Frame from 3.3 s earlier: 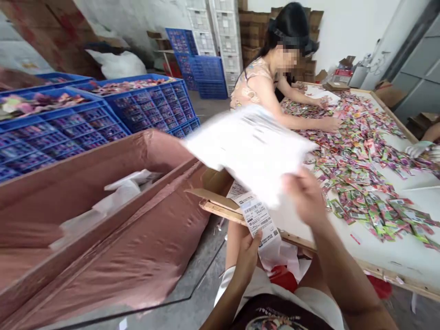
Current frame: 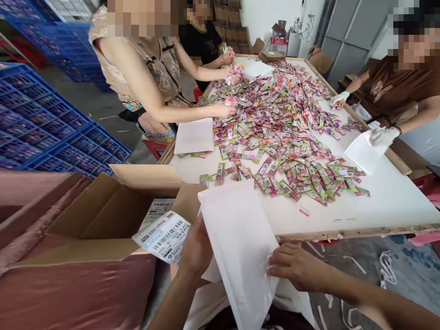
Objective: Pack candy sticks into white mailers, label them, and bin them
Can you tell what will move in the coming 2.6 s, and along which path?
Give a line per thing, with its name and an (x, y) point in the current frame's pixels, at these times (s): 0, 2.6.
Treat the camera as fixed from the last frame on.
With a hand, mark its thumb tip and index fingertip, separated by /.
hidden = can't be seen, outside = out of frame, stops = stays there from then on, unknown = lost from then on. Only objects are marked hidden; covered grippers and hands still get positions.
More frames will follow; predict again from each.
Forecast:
strip of shipping labels: (167, 238) (176, 229)
plain white mailer: (239, 249) (262, 231)
left hand: (212, 210)/(227, 210) (245, 227)/(247, 232)
right hand: (279, 273)/(266, 275) (293, 144)/(299, 150)

